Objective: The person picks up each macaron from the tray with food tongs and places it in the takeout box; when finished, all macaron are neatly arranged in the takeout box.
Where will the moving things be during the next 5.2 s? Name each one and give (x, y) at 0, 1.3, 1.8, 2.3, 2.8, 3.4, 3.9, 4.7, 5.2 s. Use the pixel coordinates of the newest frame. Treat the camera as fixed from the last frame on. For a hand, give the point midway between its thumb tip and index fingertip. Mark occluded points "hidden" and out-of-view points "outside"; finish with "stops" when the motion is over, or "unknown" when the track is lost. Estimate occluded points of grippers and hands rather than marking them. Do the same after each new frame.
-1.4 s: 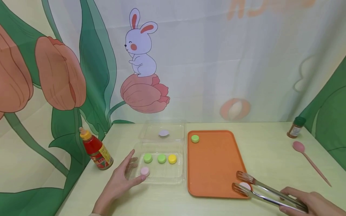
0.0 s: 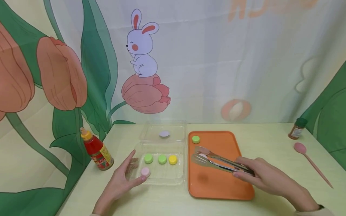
metal food tongs: (224, 164) (183, 167) (182, 168) (183, 167) (192, 151) (217, 135) (216, 136) (213, 147) (212, 148)
pink macaron: (203, 157) (162, 169) (161, 170) (162, 174) stops
right hand: (231, 169) (186, 167) (184, 168) (185, 168) (196, 156) (215, 139) (217, 143) (213, 151) (211, 153)

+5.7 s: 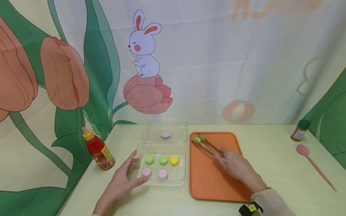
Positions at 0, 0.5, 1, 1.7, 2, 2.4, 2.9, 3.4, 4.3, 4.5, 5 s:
metal food tongs: (214, 149) (215, 145) (210, 145) (199, 169) (197, 168) (194, 167) (194, 167) (197, 163) (246, 134) (261, 135) (276, 146)
green macaron: (198, 140) (199, 135) (189, 134) (174, 166) (173, 169) (174, 168) (175, 169) (175, 174) stops
right hand: (213, 153) (215, 150) (212, 150) (203, 169) (200, 169) (196, 167) (196, 168) (198, 165) (244, 140) (256, 140) (269, 146)

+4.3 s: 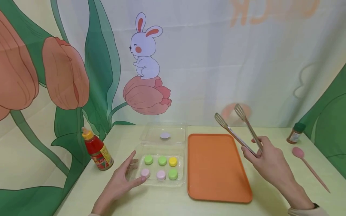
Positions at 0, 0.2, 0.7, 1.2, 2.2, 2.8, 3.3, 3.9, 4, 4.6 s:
metal food tongs: (244, 136) (258, 137) (272, 148) (273, 159) (273, 162) stops
left hand: (144, 158) (144, 158) (144, 158) (144, 158) (143, 158) (142, 142) (146, 130) (142, 135) (143, 137) (144, 140)
right hand: (241, 142) (253, 141) (266, 148) (268, 157) (266, 148) (245, 135) (212, 127) (188, 132) (187, 134) (184, 141)

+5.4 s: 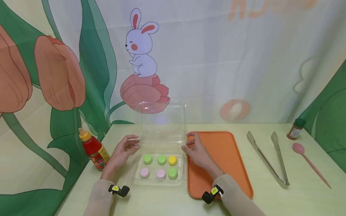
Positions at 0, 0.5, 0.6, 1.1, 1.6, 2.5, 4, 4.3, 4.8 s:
clear plastic takeout box: (161, 155) (160, 158) (160, 158) (159, 161) stops
left hand: (141, 138) (139, 139) (138, 138) (138, 140) (139, 143) (139, 142) (137, 161) stops
right hand: (184, 138) (183, 140) (183, 140) (184, 140) (187, 137) (182, 161) stops

